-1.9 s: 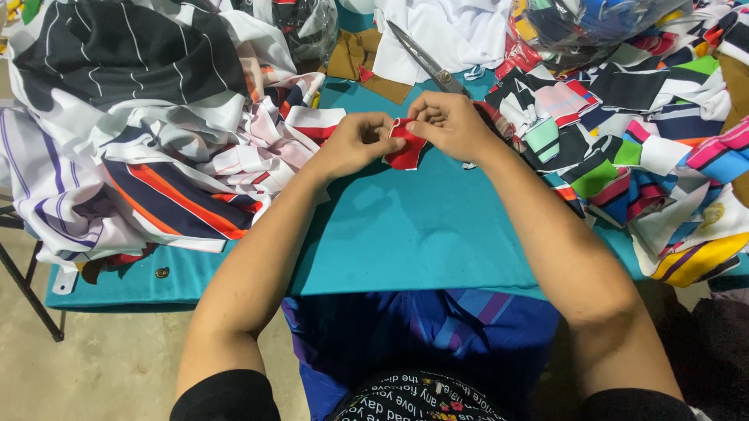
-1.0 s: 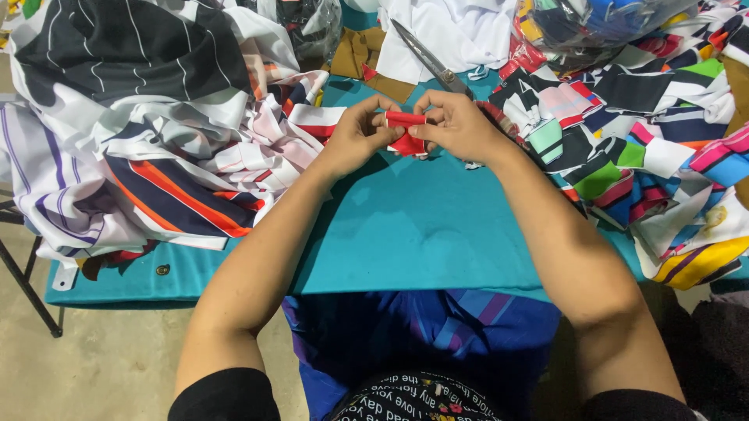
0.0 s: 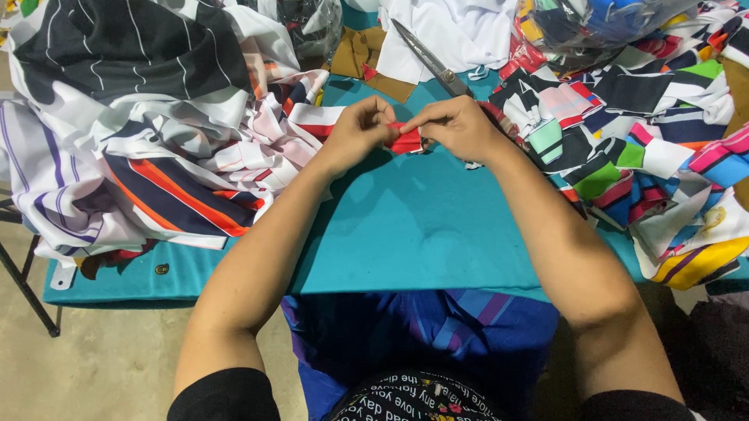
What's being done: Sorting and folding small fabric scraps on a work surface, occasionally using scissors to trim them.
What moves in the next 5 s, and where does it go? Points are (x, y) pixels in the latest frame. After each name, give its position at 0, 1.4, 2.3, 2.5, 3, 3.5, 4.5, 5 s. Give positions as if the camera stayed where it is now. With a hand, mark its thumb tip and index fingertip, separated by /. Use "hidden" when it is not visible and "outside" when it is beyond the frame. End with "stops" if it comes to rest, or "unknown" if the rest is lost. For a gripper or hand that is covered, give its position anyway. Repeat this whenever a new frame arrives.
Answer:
small red fabric scrap: (405, 138) (403, 126) (403, 122) (403, 122) (406, 129) (407, 131) (414, 104) (453, 61)
left hand: (396, 132)/(399, 122) (397, 124)/(404, 122) (393, 119)/(401, 112) (393, 119)/(401, 112) (395, 126)/(403, 125) (404, 130)/(398, 130) (408, 98)/(413, 94) (415, 110)/(418, 108)
right hand: (423, 126)/(403, 125) (409, 122)/(403, 114) (412, 118)/(408, 110) (412, 119)/(406, 110) (407, 126)/(405, 120) (412, 128)/(405, 122) (418, 108)/(417, 105) (446, 68)/(459, 55)

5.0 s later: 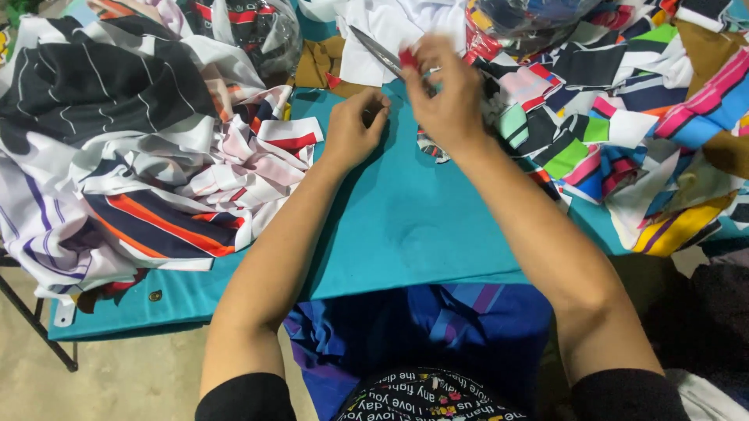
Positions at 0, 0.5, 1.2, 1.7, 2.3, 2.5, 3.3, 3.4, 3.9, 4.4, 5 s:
yellow striped fabric strip with cream back: (679, 226) (679, 226) (679, 226) (679, 226) (679, 226) (679, 226) (679, 226) (679, 226) (679, 226) (679, 226) (657, 248)
left hand: (385, 110)/(387, 108) (388, 118)/(390, 114) (423, 137)/(425, 130) (425, 134)/(425, 129) (424, 178)/(433, 148) (436, 186)/(437, 175) (552, 168)/(556, 154) (572, 159)/(577, 148) (651, 165)/(691, 174) (640, 177)/(668, 194) (652, 253)/(675, 233)
right hand: (403, 66)/(413, 52) (560, 18)/outside (420, 129)/(412, 98) (426, 136)/(422, 129) (528, 188)/(564, 170) (514, 152)/(496, 141) (613, 144)/(640, 149) (611, 140)/(618, 157) (645, 142)/(659, 127) (623, 176)/(607, 179) (703, 198)/(704, 188)

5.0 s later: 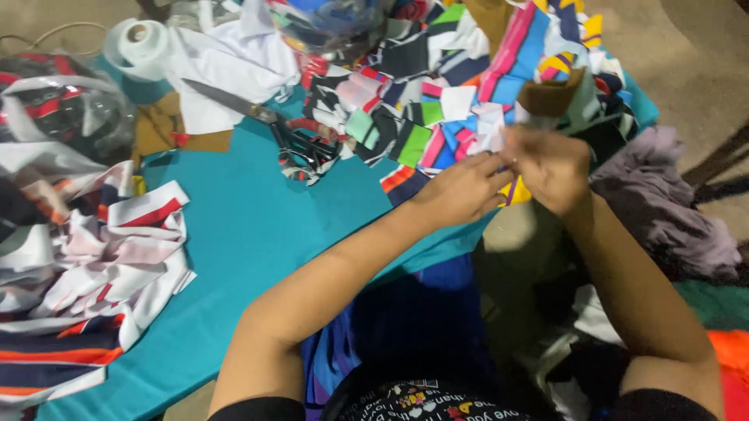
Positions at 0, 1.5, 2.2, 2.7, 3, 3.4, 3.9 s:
yellow striped fabric strip with cream back: (516, 191) (221, 180) (251, 176) (251, 173) (250, 177) (253, 168) (263, 160)
left hand: (504, 199)/(513, 178) (115, 146)/(133, 149) (192, 151)/(206, 162) (204, 161)/(199, 148) (191, 166)/(205, 154) (194, 162)/(180, 130) (216, 163)/(218, 165)
right hand: (511, 145)/(510, 136) (260, 172)/(252, 172) (246, 175)/(217, 152) (253, 135)/(212, 132) (218, 184)/(217, 154) (220, 162)/(219, 154) (233, 165)/(228, 159)

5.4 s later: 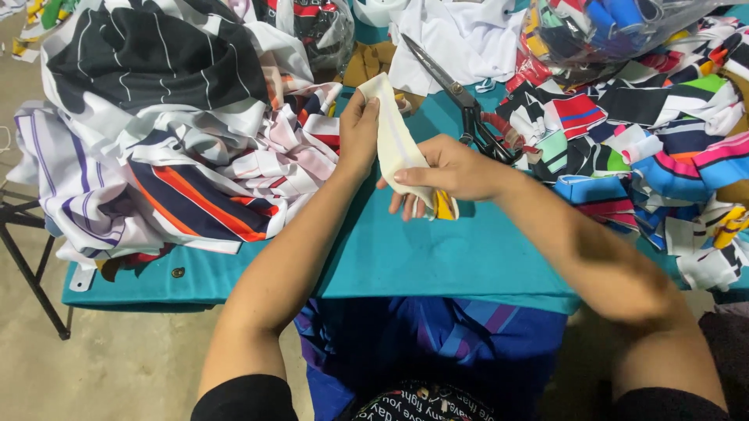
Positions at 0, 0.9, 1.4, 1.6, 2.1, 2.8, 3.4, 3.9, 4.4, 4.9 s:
yellow striped fabric strip with cream back: (400, 150) (410, 136) (467, 137) (434, 149) (441, 143) (413, 137) (422, 125) (431, 143) (422, 146) (439, 154)
left hand: (372, 99)/(372, 86) (387, 104)/(372, 78) (390, 117)/(384, 85) (388, 123)/(381, 82) (417, 137)/(418, 99) (394, 106)/(384, 91) (394, 110)/(394, 94) (390, 132)/(385, 79) (384, 106)/(371, 67) (407, 147)/(440, 111)
right hand: (394, 180)/(391, 197) (409, 146)/(390, 152) (448, 114)/(422, 110) (415, 148)/(408, 150) (426, 105)/(415, 121) (420, 169)/(406, 178) (418, 155)/(419, 155) (426, 143)/(422, 155) (423, 138)/(411, 152) (424, 130)/(424, 146)

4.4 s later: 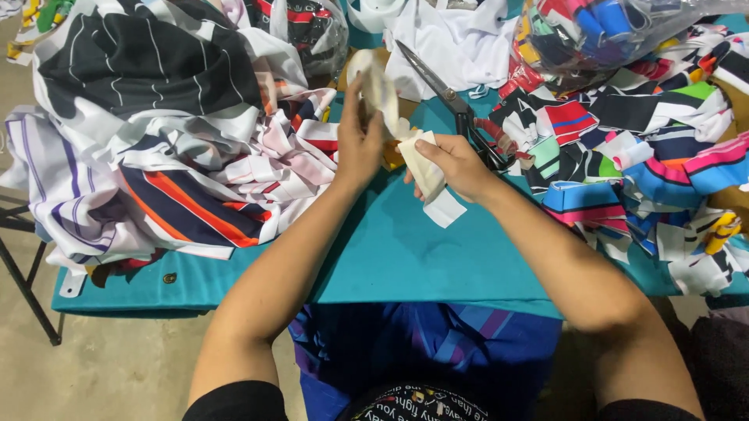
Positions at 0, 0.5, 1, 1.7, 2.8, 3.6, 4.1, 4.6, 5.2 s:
yellow striped fabric strip with cream back: (415, 152) (433, 160) (434, 129) (426, 129) (413, 145) (422, 148) (428, 167) (425, 150) (418, 147)
left hand: (378, 112)/(366, 74) (402, 153)/(434, 117) (397, 141)/(409, 80) (382, 119)/(388, 87) (399, 114)/(407, 97) (389, 111)/(405, 93) (430, 137)/(446, 114) (404, 115)/(410, 157) (407, 123)/(400, 110)
right hand: (417, 144)/(405, 157) (418, 136)/(418, 152) (430, 123)/(430, 123) (433, 127)/(433, 141) (410, 160)/(417, 183) (412, 150)/(427, 103) (416, 140)/(406, 141) (442, 127)/(430, 124) (421, 140)/(409, 136)

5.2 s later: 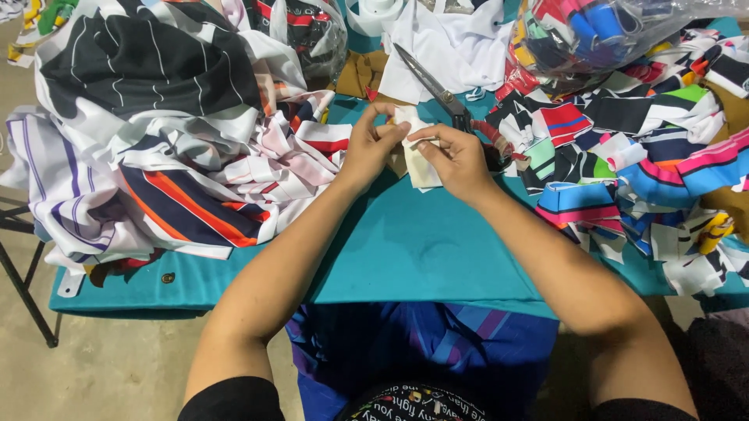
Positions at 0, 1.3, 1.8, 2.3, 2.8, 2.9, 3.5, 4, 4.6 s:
left hand: (406, 126)/(399, 113) (397, 123)/(414, 119) (395, 123)/(409, 105) (390, 121)/(406, 106) (391, 125)/(407, 109) (388, 123)/(402, 106) (378, 121)/(394, 105) (414, 126)/(418, 100) (420, 143)/(425, 106)
right hand: (420, 143)/(408, 139) (421, 135)/(422, 144) (410, 142)/(422, 115) (419, 152)/(421, 155) (417, 159)/(411, 161) (416, 156)/(418, 167) (427, 141)/(422, 142) (427, 134)/(424, 134) (425, 137)/(419, 139)

